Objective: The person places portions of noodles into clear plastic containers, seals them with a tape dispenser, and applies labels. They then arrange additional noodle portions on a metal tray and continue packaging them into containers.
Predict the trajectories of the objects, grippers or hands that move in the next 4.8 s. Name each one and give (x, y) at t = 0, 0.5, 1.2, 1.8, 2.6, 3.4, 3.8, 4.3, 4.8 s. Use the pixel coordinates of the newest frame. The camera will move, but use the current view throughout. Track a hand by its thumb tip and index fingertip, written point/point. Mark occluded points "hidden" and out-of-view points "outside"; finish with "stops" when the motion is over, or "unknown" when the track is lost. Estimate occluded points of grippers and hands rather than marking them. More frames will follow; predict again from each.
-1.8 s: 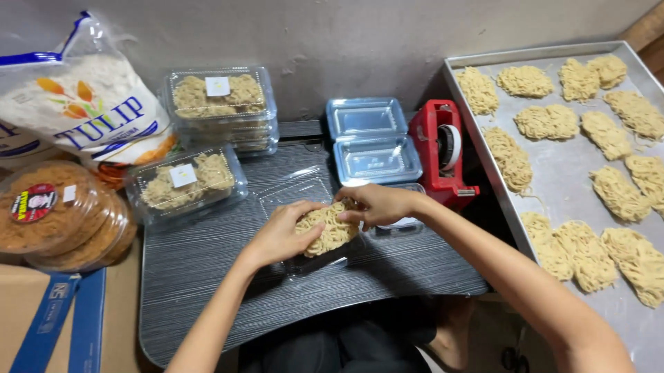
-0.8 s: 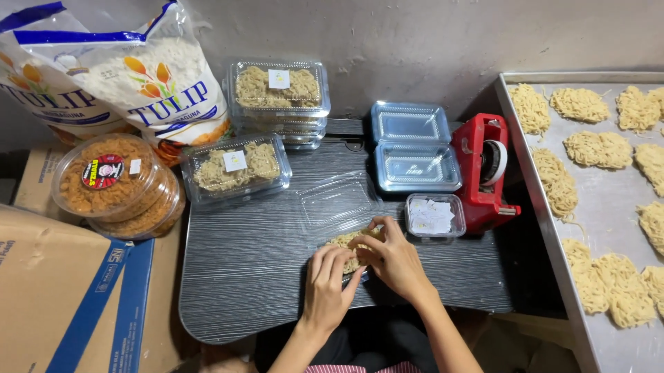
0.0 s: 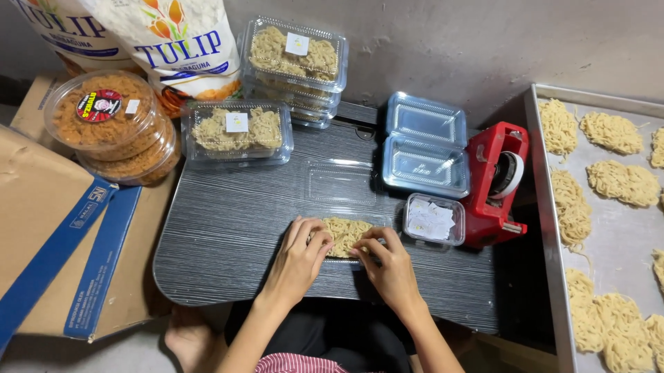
portion of yellow noodles: (344, 236) (344, 237) (341, 239) (341, 240) (338, 242) (327, 238) (332, 238) (332, 232) (337, 239)
left hand: (330, 245)/(328, 240) (334, 245)/(325, 234) (325, 241)/(318, 226) (330, 244)/(320, 237) (327, 241)/(326, 236) (310, 249)/(318, 232) (318, 248)/(323, 239) (314, 254)/(326, 237) (331, 254)/(329, 244)
right hand: (352, 251)/(357, 246) (360, 244)/(362, 243) (354, 249)/(365, 245) (346, 248)/(352, 237) (347, 243)/(338, 230) (326, 248)/(326, 237) (347, 235)/(338, 233) (322, 247)/(325, 247) (350, 243)/(347, 241)

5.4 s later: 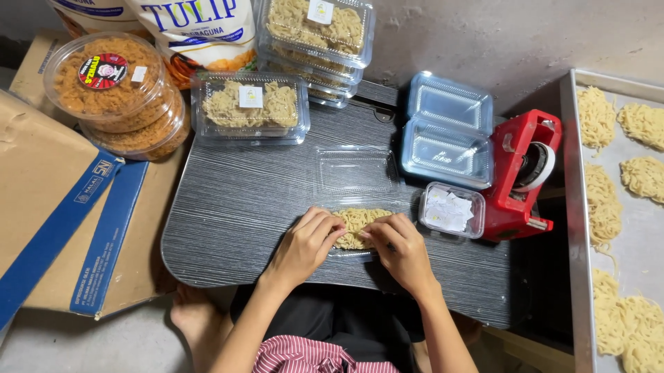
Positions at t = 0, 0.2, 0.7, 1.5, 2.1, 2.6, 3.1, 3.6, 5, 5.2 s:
portion of yellow noodles: (357, 228) (356, 228) (354, 226) (357, 227) (360, 225) (360, 222) (362, 223) (357, 222) (346, 220) (354, 221)
left hand: (343, 231)/(343, 227) (350, 238)/(350, 219) (334, 221)/(335, 223) (346, 230)/(347, 223) (347, 232)/(347, 220) (344, 235)/(358, 230) (343, 251)/(349, 215) (349, 241)/(346, 231) (370, 259)/(338, 204) (346, 218)/(337, 209)
right hand: (365, 232)/(365, 232) (363, 226)/(359, 226) (367, 232)/(366, 218) (371, 229)/(375, 230) (371, 226)/(377, 218) (362, 241)/(360, 233) (353, 249)/(359, 227) (353, 247)/(357, 215) (358, 221)/(360, 219) (378, 207)/(379, 208)

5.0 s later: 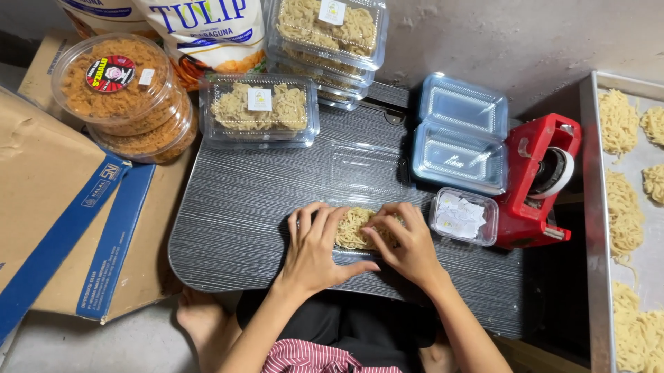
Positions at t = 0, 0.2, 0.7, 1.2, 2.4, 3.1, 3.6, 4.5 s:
portion of yellow noodles: (355, 228) (363, 229) (372, 228) (374, 228) (371, 227) (371, 228) (366, 227) (364, 226)
left hand: (380, 269)/(347, 211) (355, 225)/(345, 216) (354, 225)/(352, 219) (377, 245)/(362, 225) (358, 228)/(361, 215) (361, 220)/(359, 218) (373, 239)/(363, 210) (354, 232)/(358, 231)
right hand: (367, 229)/(369, 227) (388, 215)/(390, 217) (393, 222)/(393, 218) (390, 232)/(389, 227) (375, 233)/(382, 215) (383, 225)/(380, 218) (376, 217)/(379, 215) (370, 229)/(374, 225)

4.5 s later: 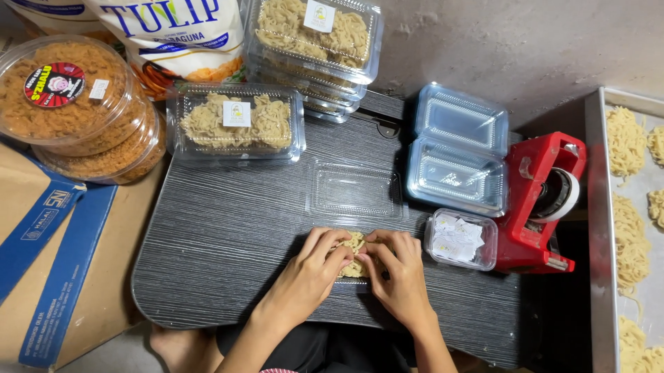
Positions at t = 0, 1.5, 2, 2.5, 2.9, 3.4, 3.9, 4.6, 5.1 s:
portion of yellow noodles: (352, 254) (352, 253) (355, 249) (369, 255) (369, 258) (351, 262) (347, 272) (346, 273) (347, 263)
clear plastic clamshell container: (354, 223) (354, 223) (354, 223) (354, 223) (354, 223) (354, 223) (350, 244) (355, 273) (350, 265)
left hand: (341, 261)/(345, 260) (340, 279)/(345, 265) (373, 264)/(375, 247) (361, 257)/(369, 246) (357, 246)/(375, 240) (370, 304)/(372, 262) (316, 238)/(294, 209) (277, 252)/(301, 265) (335, 263)/(335, 258)
right hand: (359, 255)/(363, 251) (366, 280)/(375, 254) (385, 251)/(384, 253) (387, 256)/(386, 250) (388, 265)/(388, 257) (399, 278)/(396, 269) (377, 312)/(393, 286) (375, 313)/(426, 285) (376, 300)/(398, 266)

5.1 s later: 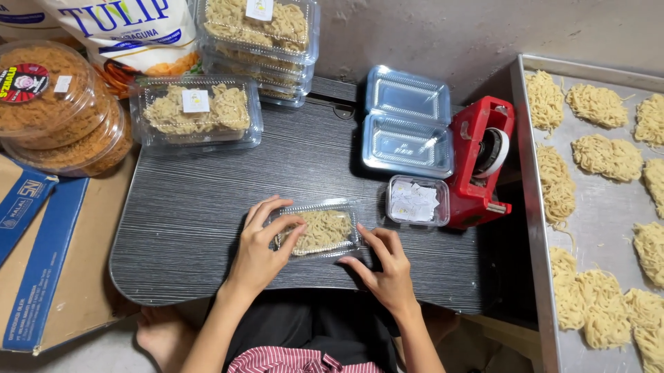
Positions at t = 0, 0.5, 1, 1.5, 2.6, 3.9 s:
portion of yellow noodles: (315, 231) (314, 187) (319, 176) (313, 179) stops
clear plastic clamshell container: (316, 230) (312, 187) (319, 175) (321, 177) (325, 177) (328, 177)
left hand: (302, 229)/(302, 225) (348, 209)/(336, 174) (355, 200)/(348, 166) (361, 209)/(356, 186) stops
right hand: (344, 261)/(360, 226) (342, 216)/(355, 192) (346, 213)/(362, 194) (491, 195)/(497, 198) (502, 197)/(507, 193) (500, 211)/(507, 219)

